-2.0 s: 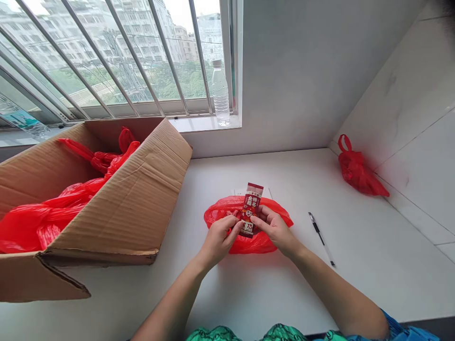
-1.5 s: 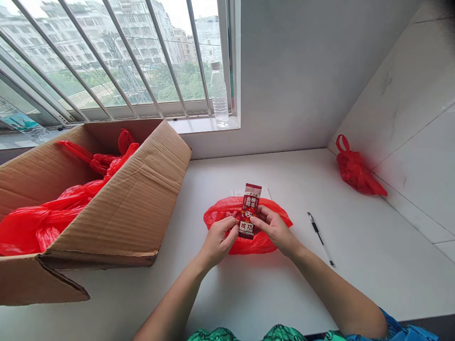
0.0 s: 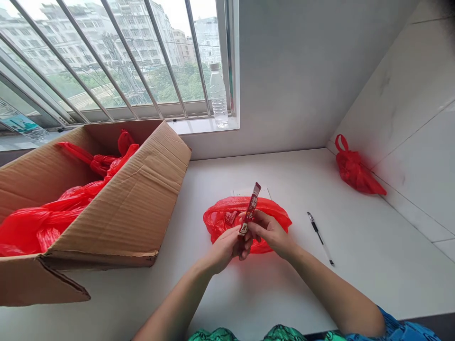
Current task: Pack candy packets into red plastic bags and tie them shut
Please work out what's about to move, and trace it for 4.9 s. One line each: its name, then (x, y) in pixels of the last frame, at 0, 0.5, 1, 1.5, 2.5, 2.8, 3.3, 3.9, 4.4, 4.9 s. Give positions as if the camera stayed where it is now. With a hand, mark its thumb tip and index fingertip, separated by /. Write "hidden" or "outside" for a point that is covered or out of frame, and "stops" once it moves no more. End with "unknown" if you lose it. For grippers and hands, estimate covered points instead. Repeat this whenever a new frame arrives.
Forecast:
long dark red candy packet: (250, 210) (248, 206) (248, 207) (253, 207) (250, 227) (250, 227) (250, 227) hidden hidden hidden
red plastic bag: (243, 223) (243, 223) (243, 223) (244, 231) (247, 222) (251, 222) (246, 224) (238, 211) (240, 214) (247, 206)
left hand: (248, 229)/(246, 242) (236, 221)/(241, 225) (244, 224)/(243, 228) (229, 218)/(230, 218) (226, 224)/(227, 205) (223, 230)/(220, 207) (207, 226)/(203, 239) (199, 175)/(188, 154) (188, 180)/(191, 177) (178, 176)/(175, 162)
right hand: (248, 223)/(242, 222) (250, 218)/(248, 217) (251, 216)/(247, 217) (260, 213)/(257, 211) (267, 212)/(265, 195) (286, 215)/(282, 207) (301, 225)/(300, 233) (292, 176)/(286, 154) (306, 169)/(309, 175) (320, 166)/(311, 152)

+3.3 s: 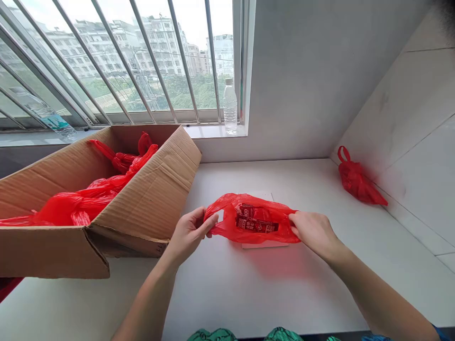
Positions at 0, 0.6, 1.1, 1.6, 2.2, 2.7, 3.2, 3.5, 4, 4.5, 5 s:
red plastic bag: (252, 220) (247, 204) (249, 206) (256, 198) (248, 206) (250, 207) (251, 222) (251, 220) (247, 220) (246, 221) (243, 216)
left hand: (218, 218)/(213, 229) (216, 170)/(207, 153) (205, 175)/(207, 174) (199, 170)/(197, 158) (218, 189)/(210, 174) (229, 176)/(230, 181) (255, 200)/(255, 204) (259, 201)/(258, 208) (245, 186)/(252, 187) (248, 193)/(255, 189) (220, 178)/(222, 170)
right hand: (304, 227)/(302, 234) (295, 176)/(291, 159) (308, 171)/(311, 176) (320, 168)/(313, 156) (281, 216)/(278, 173) (278, 173)/(273, 180) (246, 202)/(248, 190) (271, 180)/(262, 197) (257, 196)/(261, 194) (257, 198)/(262, 201) (267, 203)/(261, 202)

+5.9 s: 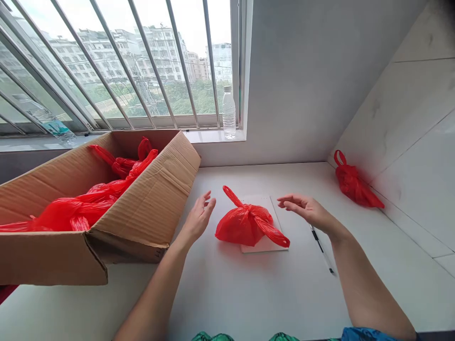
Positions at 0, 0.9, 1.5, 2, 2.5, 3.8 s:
red plastic bag: (245, 225) (249, 229) (249, 230) (249, 230) (250, 230) (189, 278)
left hand: (215, 200)/(213, 193) (246, 223)/(241, 204) (246, 223)/(242, 205) (245, 223)/(242, 207) (245, 223)/(243, 207) (184, 221)/(177, 225)
right hand: (285, 205)/(277, 203) (246, 223)/(246, 202) unknown

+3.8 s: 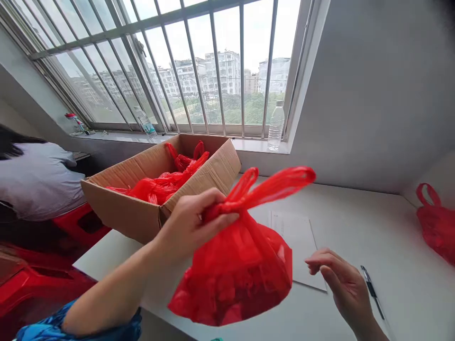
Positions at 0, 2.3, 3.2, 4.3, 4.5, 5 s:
red plastic bag: (235, 265) (188, 162) stops
red plastic bag: (439, 227) hidden (296, 224) (297, 225) (297, 223) (301, 227)
left hand: (235, 214)/(226, 216) (267, 230)/(269, 235) (281, 212)/(288, 208) (280, 219)/(287, 215) (271, 205)/(273, 207) (263, 216)/(265, 228)

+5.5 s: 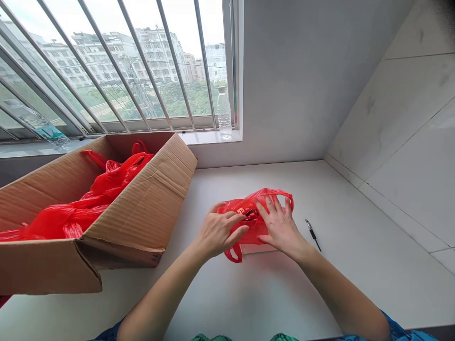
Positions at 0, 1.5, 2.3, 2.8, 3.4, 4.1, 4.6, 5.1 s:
left hand: (242, 226)/(244, 226) (237, 210)/(242, 206) (241, 208)/(248, 203) (245, 209)/(245, 199) (246, 211)/(247, 196) (241, 208)/(244, 196) (239, 209)/(243, 199) (240, 214)/(242, 198)
right hand: (257, 234)/(255, 202) (268, 210)/(263, 213) (257, 208)/(252, 210) (261, 205)/(261, 215) (257, 209)/(253, 213) (257, 212)/(254, 212) (262, 206)/(256, 202) (271, 216)/(264, 218)

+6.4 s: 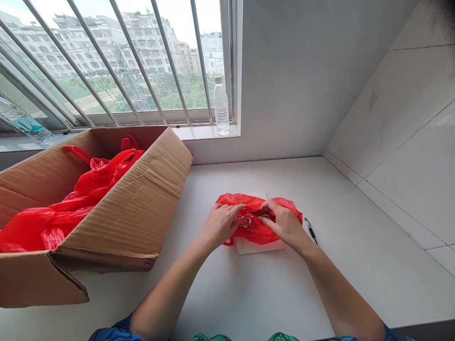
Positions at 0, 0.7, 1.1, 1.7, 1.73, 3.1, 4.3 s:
left hand: (242, 217)/(246, 209) (244, 208)/(242, 216) (246, 208)/(241, 218) (239, 209)/(241, 204) (239, 210)/(242, 204) (251, 221)/(247, 209) (250, 222)/(251, 221)
right hand: (263, 218)/(261, 216) (260, 211)/(256, 221) (259, 214)/(255, 224) (262, 214)/(263, 225) (263, 214)/(262, 224) (258, 211)/(252, 203) (255, 215)/(253, 211)

